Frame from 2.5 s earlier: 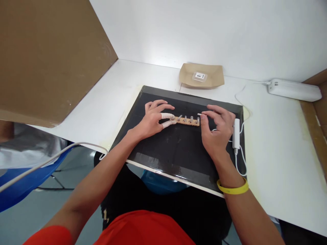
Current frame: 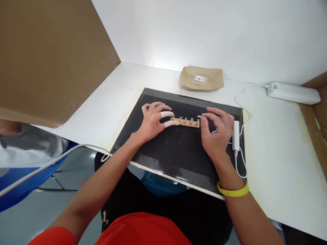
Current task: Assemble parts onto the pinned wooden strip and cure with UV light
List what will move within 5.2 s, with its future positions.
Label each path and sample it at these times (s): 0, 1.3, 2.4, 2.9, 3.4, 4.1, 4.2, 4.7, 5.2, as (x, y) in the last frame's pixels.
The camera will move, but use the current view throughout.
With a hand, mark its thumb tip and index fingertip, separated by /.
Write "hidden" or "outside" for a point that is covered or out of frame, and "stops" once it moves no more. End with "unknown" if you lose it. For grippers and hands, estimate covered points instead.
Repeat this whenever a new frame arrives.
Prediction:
left hand: (175, 121)/(173, 116) (178, 112)/(176, 114) (174, 126)/(172, 116) (170, 123)/(168, 121) (165, 132)/(164, 128) (157, 130)/(153, 131) (157, 131)/(151, 126) (153, 128)/(144, 129) (146, 120)/(138, 122)

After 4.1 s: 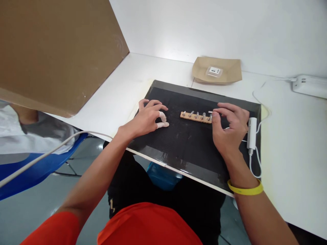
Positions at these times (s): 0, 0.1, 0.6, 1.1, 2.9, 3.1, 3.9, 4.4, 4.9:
left hand: (167, 124)/(162, 124) (166, 124)/(161, 119) (162, 121)/(153, 122) (155, 113)/(147, 114) (191, 97)/(188, 103) (188, 100)/(191, 103) (194, 107)/(182, 113) (190, 112)/(181, 110) (188, 98)/(184, 110)

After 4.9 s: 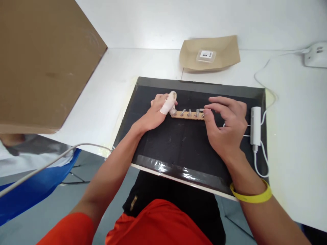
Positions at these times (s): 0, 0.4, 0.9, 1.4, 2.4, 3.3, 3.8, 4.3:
left hand: (175, 96)/(175, 109) (174, 96)/(177, 105) (174, 101)/(177, 106) (174, 102)/(178, 106) (166, 94)/(172, 105) (175, 121)/(178, 107) (176, 123)/(180, 108) (180, 118)/(178, 114)
right hand: (206, 109)/(204, 108) (202, 114)/(200, 111) (181, 126)/(180, 125) (179, 125)/(179, 125) (181, 126)/(180, 126) (181, 125)/(179, 125) (184, 124)/(182, 123) (207, 111)/(205, 110)

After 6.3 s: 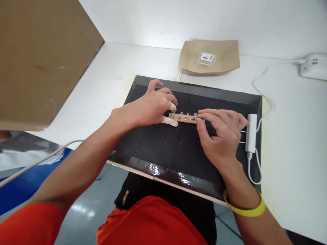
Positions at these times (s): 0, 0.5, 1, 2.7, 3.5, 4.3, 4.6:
right hand: (200, 117)/(198, 118) (199, 117)/(197, 118) (199, 117)/(197, 119) (198, 119)/(195, 120) (167, 191)/(164, 193) (151, 219)/(151, 220) (116, 227)/(123, 231)

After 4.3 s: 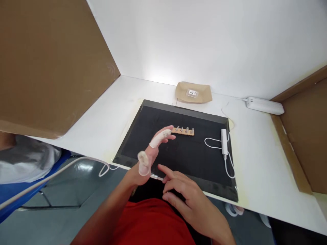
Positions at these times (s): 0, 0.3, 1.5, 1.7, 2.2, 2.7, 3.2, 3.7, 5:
left hand: (142, 153)/(174, 133) (114, 153)/(152, 136) (160, 93)/(175, 97) (178, 135)/(178, 119) (180, 135)/(178, 127) (182, 135)/(182, 127) (179, 132)/(180, 130) (182, 134)/(182, 127) (182, 132)/(183, 125)
right hand: (163, 194)/(162, 199) (138, 202)/(141, 207) (170, 173)/(168, 180) (193, 154)/(193, 160) (195, 134)/(195, 138) (193, 137)/(193, 138) stops

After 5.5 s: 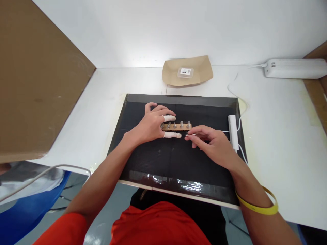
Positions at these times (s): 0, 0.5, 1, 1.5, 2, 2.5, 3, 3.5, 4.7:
left hand: (178, 135)/(176, 121) (177, 130)/(176, 123) (176, 129)/(175, 122) (177, 129)/(176, 122) (172, 126)/(177, 121) (177, 128)/(176, 123) stops

